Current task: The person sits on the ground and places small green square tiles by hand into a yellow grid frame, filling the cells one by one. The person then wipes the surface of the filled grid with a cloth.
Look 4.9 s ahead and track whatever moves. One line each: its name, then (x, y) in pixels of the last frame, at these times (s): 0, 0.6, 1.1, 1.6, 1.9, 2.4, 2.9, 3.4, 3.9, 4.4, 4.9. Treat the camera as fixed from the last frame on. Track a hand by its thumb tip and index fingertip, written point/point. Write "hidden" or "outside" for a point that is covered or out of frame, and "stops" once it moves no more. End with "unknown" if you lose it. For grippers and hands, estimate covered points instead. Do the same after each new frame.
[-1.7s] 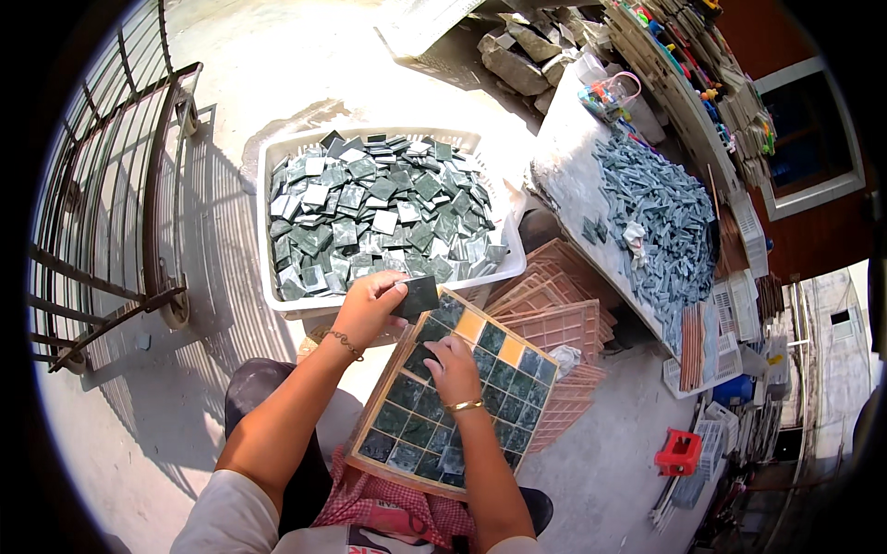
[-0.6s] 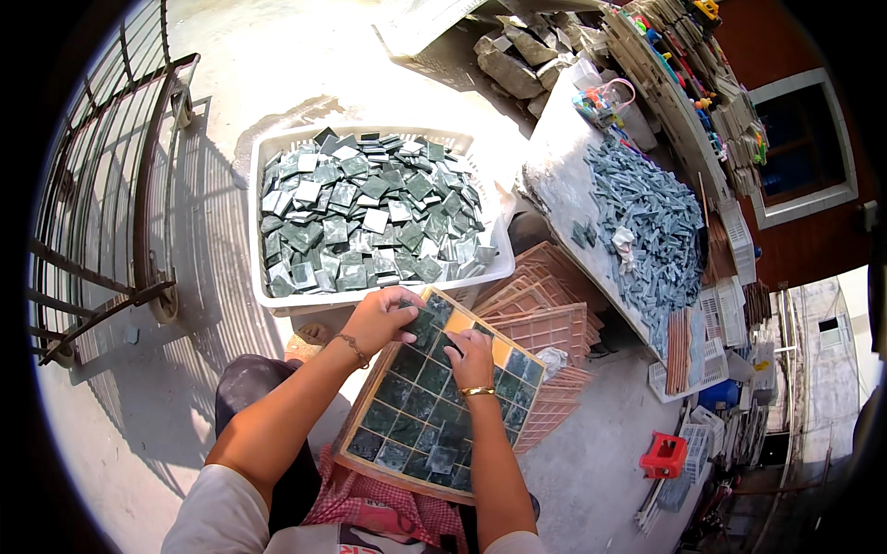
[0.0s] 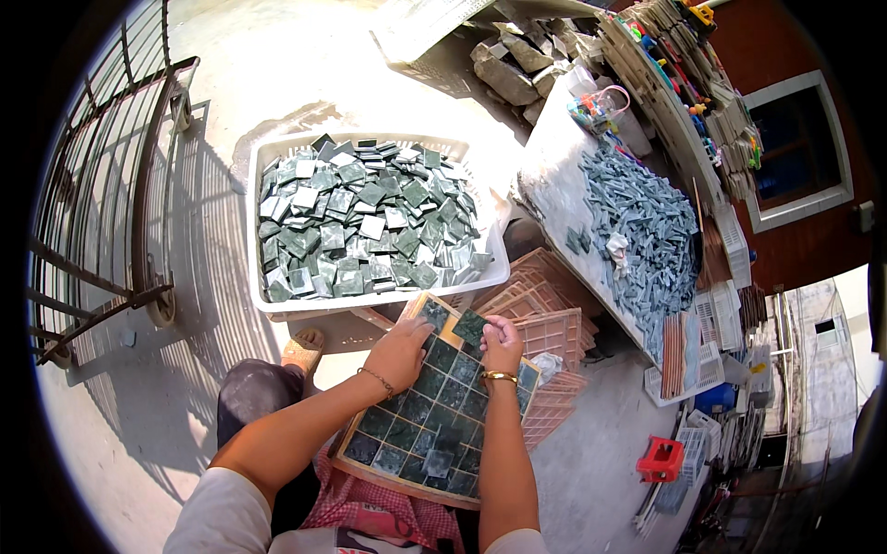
white cloth: (547, 366) (547, 366) (547, 366) (547, 366) (547, 366) (547, 366) (547, 366) (547, 366) (547, 366) (544, 362) (555, 406)
small stack of green tiles: (439, 457) (439, 457) (439, 457) (439, 457) (439, 457) (439, 457) (439, 457) (439, 457) (432, 464) (434, 471) (421, 481)
green square tile: hidden hidden hidden hidden (336, 254) (502, 353) (490, 354) (529, 377) stops
left hand: (421, 349)/(432, 325) (431, 368)/(437, 329) (414, 336)/(414, 302) (306, 279)/(308, 275) (344, 271)/(339, 258) (418, 374)/(423, 359) (411, 331)/(415, 324) (422, 416)/(433, 392) (417, 453)/(440, 427) (410, 478)/(431, 453) (406, 488)/(419, 465)
right hand: (484, 326)/(487, 318) (452, 339)/(461, 321) (449, 339)/(460, 316) (436, 352)/(450, 334) (442, 346)/(454, 331) (502, 352)/(503, 342) (490, 355)/(491, 341) (456, 373)/(479, 349) (520, 411)/(521, 404) (510, 366)/(529, 350) (538, 404)/(557, 389)

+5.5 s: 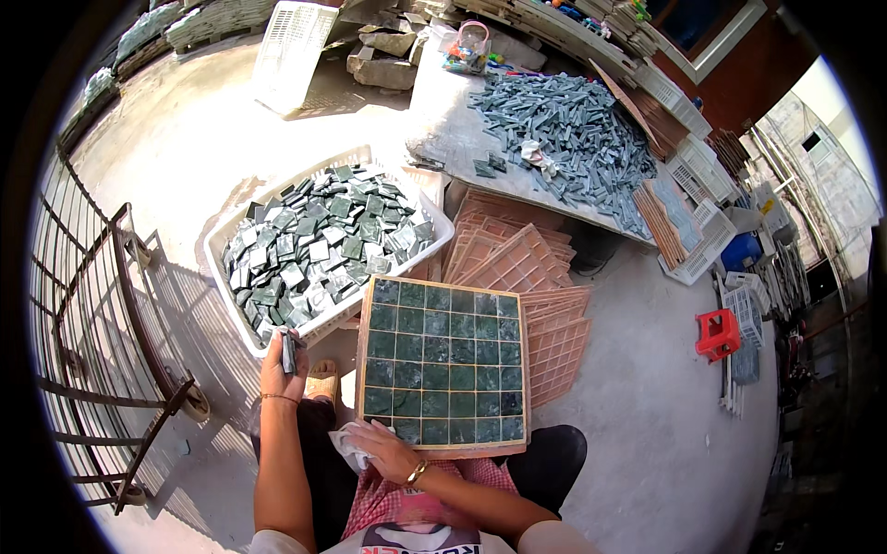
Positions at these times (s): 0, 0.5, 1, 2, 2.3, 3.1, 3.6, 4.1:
white cloth: (352, 445) (383, 372) (518, 412) (423, 400) (469, 374) (443, 312) (389, 287) (419, 284)
small stack of green tiles: (290, 352) (273, 347) (269, 350) (266, 350) (265, 353) (284, 349) (289, 345) (288, 342)
left hand: (269, 331)/(282, 332) (257, 328)/(271, 328) (255, 331)/(269, 330) (250, 329)/(263, 329) (249, 332)/(261, 333) (269, 328)/(282, 327) stops
right hand: (378, 449)/(355, 430) (400, 396)/(388, 367) (512, 431)/(511, 409) (441, 430)/(430, 405) (479, 398)/(474, 373) (445, 341)/(443, 315) (373, 310)/(380, 286) (413, 312)/(410, 288)

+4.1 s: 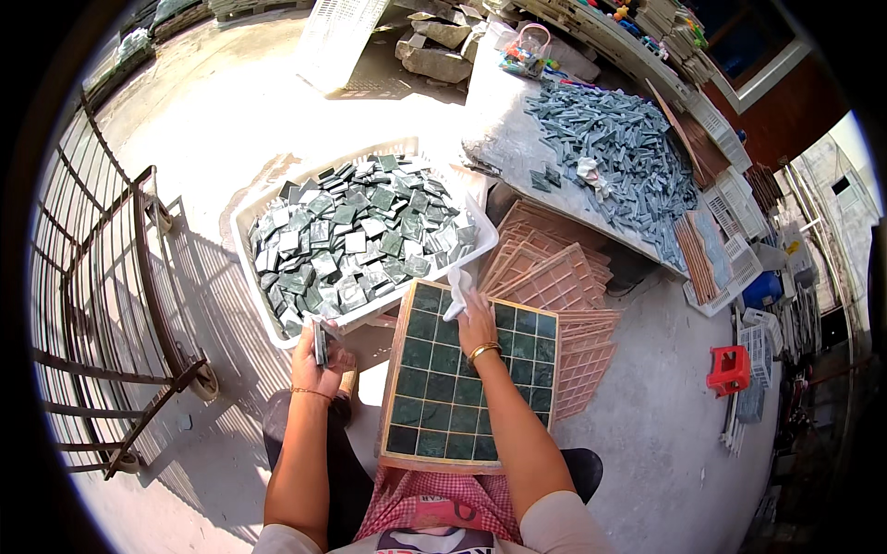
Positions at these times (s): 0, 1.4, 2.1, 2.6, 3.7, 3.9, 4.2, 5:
white cloth: (459, 292) (488, 501) (560, 464) (584, 487) hidden hidden hidden (568, 526)
orange grid tray with flat back: (582, 377) (582, 377) (582, 377) (582, 377) (582, 377) (574, 372) (576, 373) (600, 420)
left hand: (303, 321)/(318, 322) (319, 302)/(306, 303) (368, 396)/(363, 372) (368, 435)/(367, 416) (298, 398)/(304, 391) (287, 398)/(293, 394) (296, 392)/(300, 390) (310, 399)/(315, 393)
right hand: (448, 319)/(448, 294) (494, 487)/(485, 484) (548, 445)/(543, 448) (581, 465)/(579, 461) (555, 368)/(556, 363) (537, 358)/(540, 349) (532, 351)/(540, 345) (606, 415)/(610, 416)

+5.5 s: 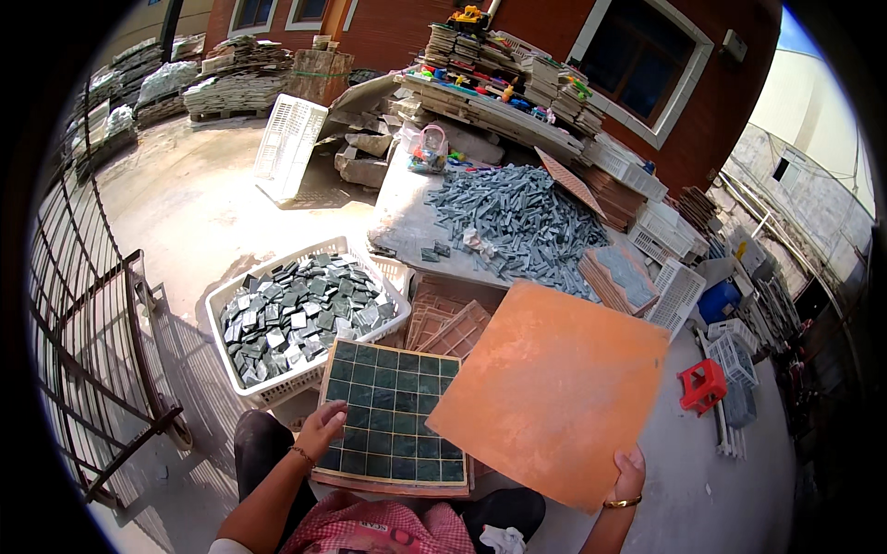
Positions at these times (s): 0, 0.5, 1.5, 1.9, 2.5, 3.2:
yellow grid frame: (394, 413) hidden hidden hidden hidden (415, 298)
orange grid tray with flat back: (552, 392) (393, 411) (393, 416) (392, 419) (391, 419) (413, 290)
left hand: (338, 415)/(343, 410) (329, 429)/(316, 437) (316, 430)/(313, 416) (310, 429)/(307, 423) (315, 411)/(316, 415) (305, 358)/(308, 349)
right hand: (612, 450)/(613, 428) (465, 425)/(473, 437) (457, 437)/(469, 440) (453, 440)/(461, 441) (446, 429)/(446, 438) (482, 377)/(483, 370)

